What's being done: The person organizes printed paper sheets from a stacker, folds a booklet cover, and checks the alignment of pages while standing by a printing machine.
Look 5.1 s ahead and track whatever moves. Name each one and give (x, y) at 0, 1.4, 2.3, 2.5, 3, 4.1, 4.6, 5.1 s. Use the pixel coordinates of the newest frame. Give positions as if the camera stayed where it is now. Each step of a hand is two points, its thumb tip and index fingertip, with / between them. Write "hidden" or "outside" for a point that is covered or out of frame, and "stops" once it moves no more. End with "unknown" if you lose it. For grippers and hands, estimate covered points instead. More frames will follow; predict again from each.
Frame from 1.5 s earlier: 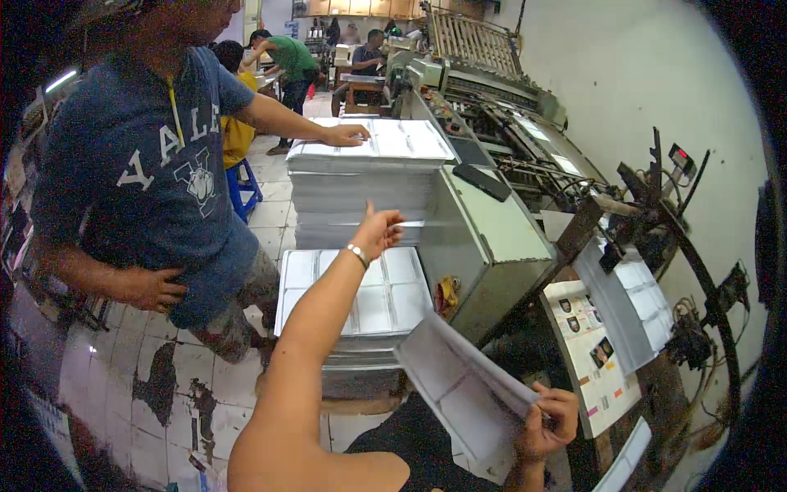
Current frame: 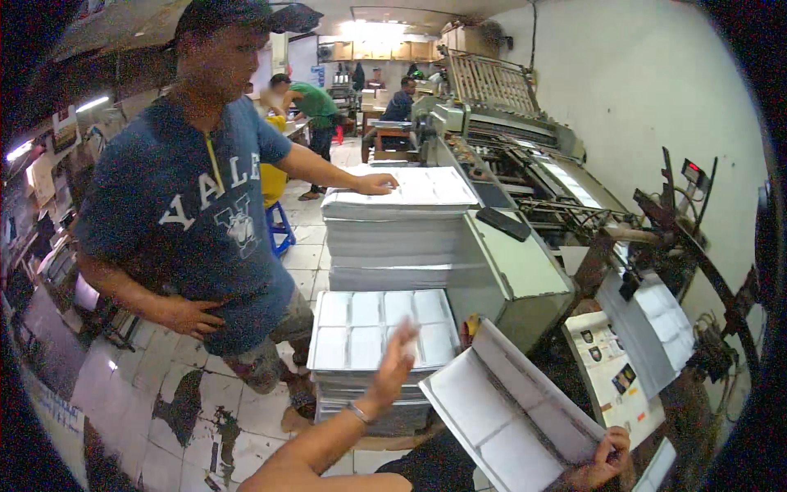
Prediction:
booklet with colorful cover: (510, 416) (478, 409) (504, 425) (504, 425) (509, 424) (521, 426) (530, 433) (521, 425)
left hand: (411, 357)/(405, 320) (447, 432)/(452, 433) (479, 449)/(485, 432) (481, 458)/(488, 439) (478, 459)/(485, 435) (494, 458)/(504, 402) (489, 454)/(505, 417) (487, 444)/(498, 421)
right hand: (607, 448)/(601, 438) (522, 450)/(533, 441) (478, 465)/(515, 437) (477, 464)/(512, 437) (500, 459)/(517, 441) (500, 454)/(516, 439) (531, 450)/(530, 447) (530, 442)/(531, 431)

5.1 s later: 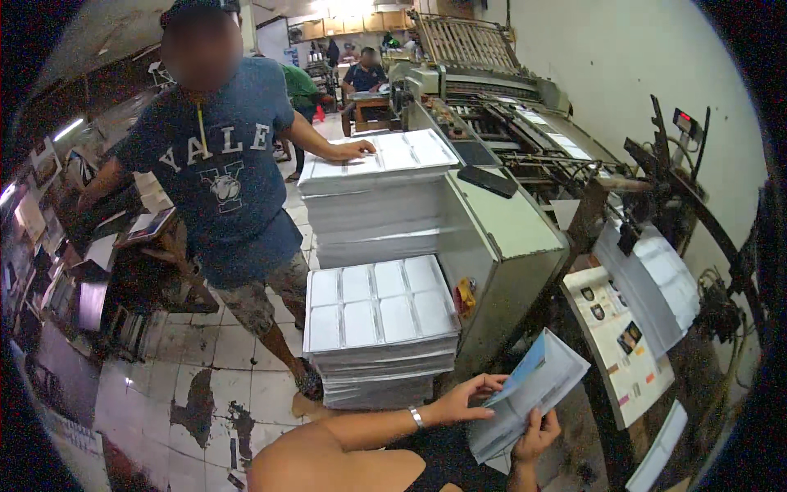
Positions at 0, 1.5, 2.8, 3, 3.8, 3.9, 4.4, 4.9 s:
booklet with colorful cover: (526, 394) (511, 376) (508, 399) (509, 399) (519, 400) (520, 400) stops
left hand: (492, 416)/(502, 390) (359, 337)/(357, 328) (481, 420)/(482, 394) (476, 419)/(479, 393) (482, 415)/(485, 405) (484, 416)/(488, 402) (493, 428)/(490, 420) (491, 426)/(486, 417)
right hand: (537, 410)/(538, 399) (530, 391)/(525, 385) (498, 425)/(507, 414) (500, 425)/(508, 414) (511, 422)/(514, 421) (514, 422)/(515, 417) (502, 424)/(507, 423) (510, 423)/(512, 423)

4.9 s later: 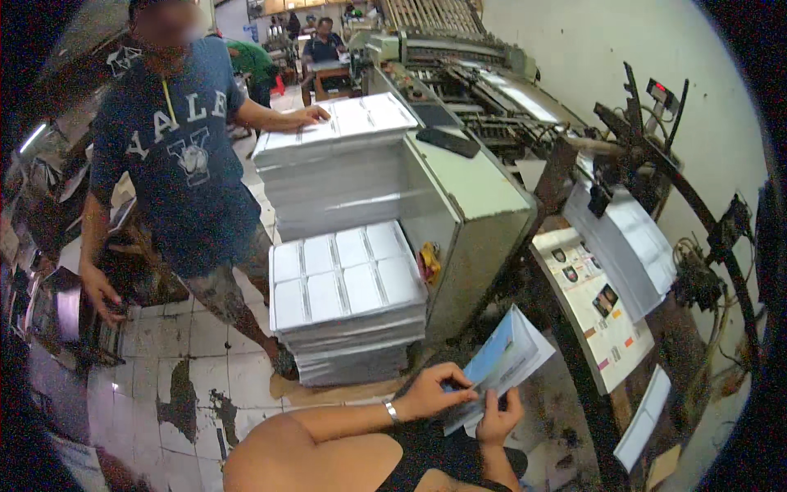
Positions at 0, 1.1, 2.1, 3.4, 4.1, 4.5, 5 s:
booklet with colorful cover: (502, 363) (469, 348) (466, 353) (481, 370) (481, 368) (479, 367) (487, 373)
white eight-panel printed sheet: (342, 272) (342, 272) (342, 272) (342, 272) (360, 269) (337, 263) (347, 288)
left hand: (470, 396)/(465, 387) (444, 336)/(448, 299) (443, 340)/(448, 306) (376, 314)/(363, 288) (329, 278)/(332, 278) (292, 292)/(297, 288) (303, 307)/(302, 298)
right hand: (490, 391)/(492, 391) (493, 355)/(496, 320) (491, 359)/(496, 323) (512, 372)/(520, 342) (514, 373)/(523, 344) (518, 374)/(526, 346) (521, 380)/(530, 352)

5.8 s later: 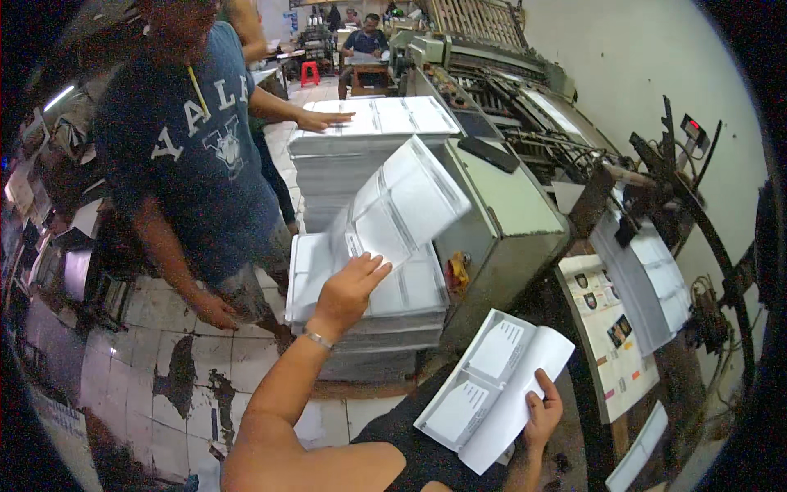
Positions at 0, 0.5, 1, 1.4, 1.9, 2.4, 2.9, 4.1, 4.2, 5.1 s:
booklet with colorful cover: (494, 387) (493, 390) (486, 363) (471, 348) (483, 346) (487, 351) (490, 349) (471, 376) (476, 379) (439, 377)
white eight-panel printed sheet: (396, 209) (370, 271) stops
left hand: (368, 279)/(386, 267) (374, 320)/(382, 299) (446, 349)/(454, 340) (448, 356)/(461, 351) (447, 364)/(462, 355) (446, 363)/(467, 362) (444, 362)/(469, 364) (455, 374)/(473, 379) (461, 373)/(478, 380) (438, 358)/(439, 302)
right hand: (528, 399)/(538, 373) (527, 400)/(541, 374) (527, 376)/(534, 342) (503, 367)/(496, 335) (493, 368)/(487, 332) (491, 367)/(482, 342) (490, 364)/(483, 343) (496, 418)/(520, 385) (493, 418)/(513, 390) (478, 399)/(481, 400)

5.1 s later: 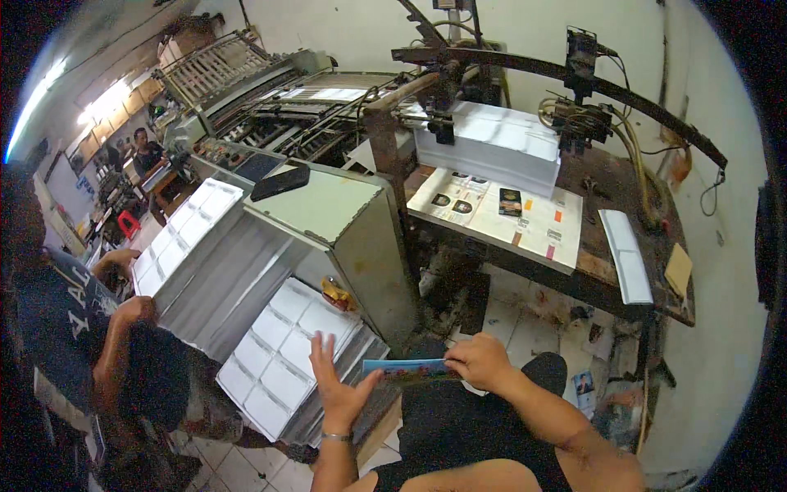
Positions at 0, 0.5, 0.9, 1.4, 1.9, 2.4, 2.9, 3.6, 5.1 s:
booklet with colorful cover: (412, 371) (436, 383) (455, 380) (471, 375) (489, 364) (503, 345) (636, 259) stops
left hand: (383, 370)/(337, 335) (413, 383)/(408, 379) (402, 378)/(392, 373) (405, 369)/(393, 365) (418, 359)/(407, 354) (415, 318)/(407, 308) (362, 246)/(349, 210) (347, 215)/(331, 214) (337, 213)/(325, 203)
right hand: (447, 365)/(451, 362) (453, 379)/(456, 374) (498, 368)/(504, 362) (527, 360)/(531, 356) (546, 355)/(552, 352) (554, 349)/(554, 340) (650, 301)/(655, 295) (533, 371)/(550, 348) (519, 367)/(528, 354)

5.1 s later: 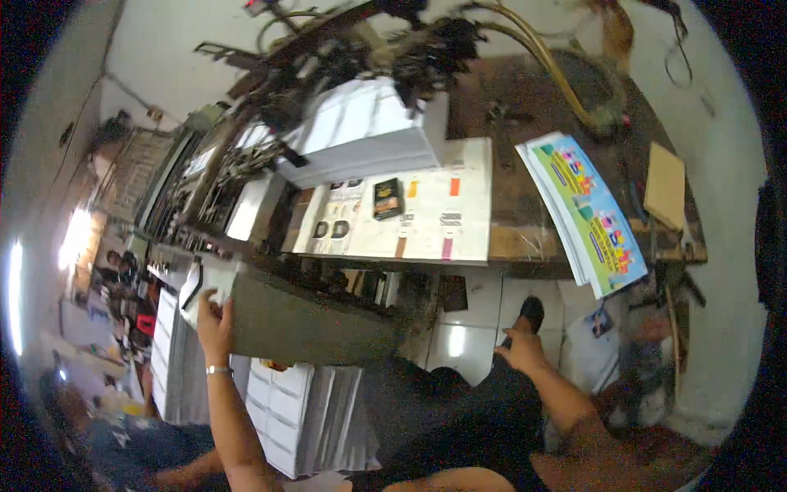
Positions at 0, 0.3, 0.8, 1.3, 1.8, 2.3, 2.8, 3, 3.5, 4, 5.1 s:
left hand: (228, 300)/(218, 294) (240, 294)/(228, 286) (245, 284)/(238, 277) (243, 289)/(234, 282) stops
right hand: (497, 350)/(508, 330) (460, 292)/(461, 274) (496, 185)/(517, 153) (506, 206)/(511, 184) (499, 213)/(505, 185) stops

